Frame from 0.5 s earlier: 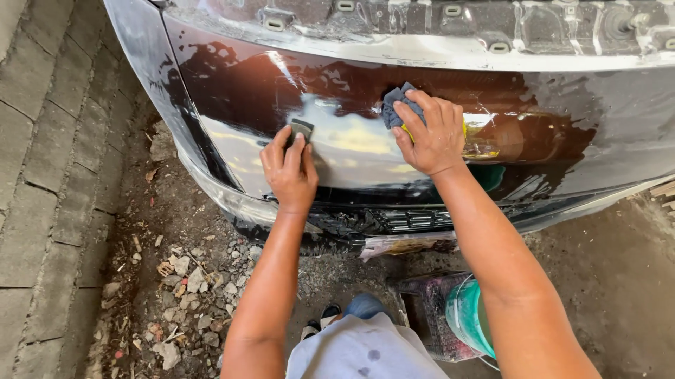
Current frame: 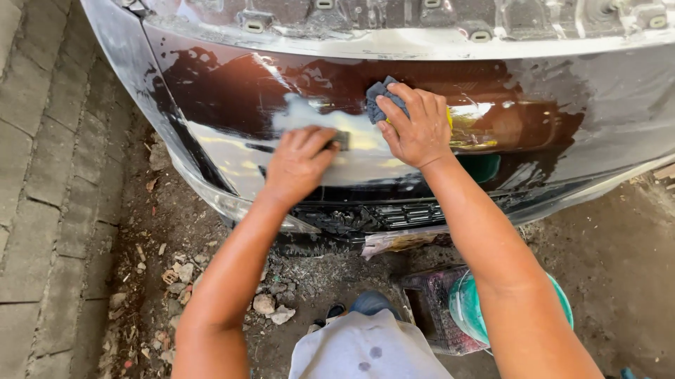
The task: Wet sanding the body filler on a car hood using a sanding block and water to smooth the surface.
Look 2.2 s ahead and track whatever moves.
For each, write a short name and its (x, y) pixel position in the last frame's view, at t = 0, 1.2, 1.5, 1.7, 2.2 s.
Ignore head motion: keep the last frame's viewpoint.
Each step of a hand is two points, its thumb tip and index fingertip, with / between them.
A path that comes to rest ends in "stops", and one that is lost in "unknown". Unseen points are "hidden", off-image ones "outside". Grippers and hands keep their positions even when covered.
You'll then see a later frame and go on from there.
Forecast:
small dark sanding block: (337, 140) (346, 142) (397, 144) (361, 147) (360, 140)
gray cloth with yellow sponge: (392, 103) (416, 87) stops
left hand: (330, 157)/(334, 148) (339, 158)/(344, 148) (384, 161)/(386, 152) (353, 163)/(360, 151) (350, 157)/(355, 147)
right hand: (381, 122)/(381, 98) (407, 103)/(409, 79) stops

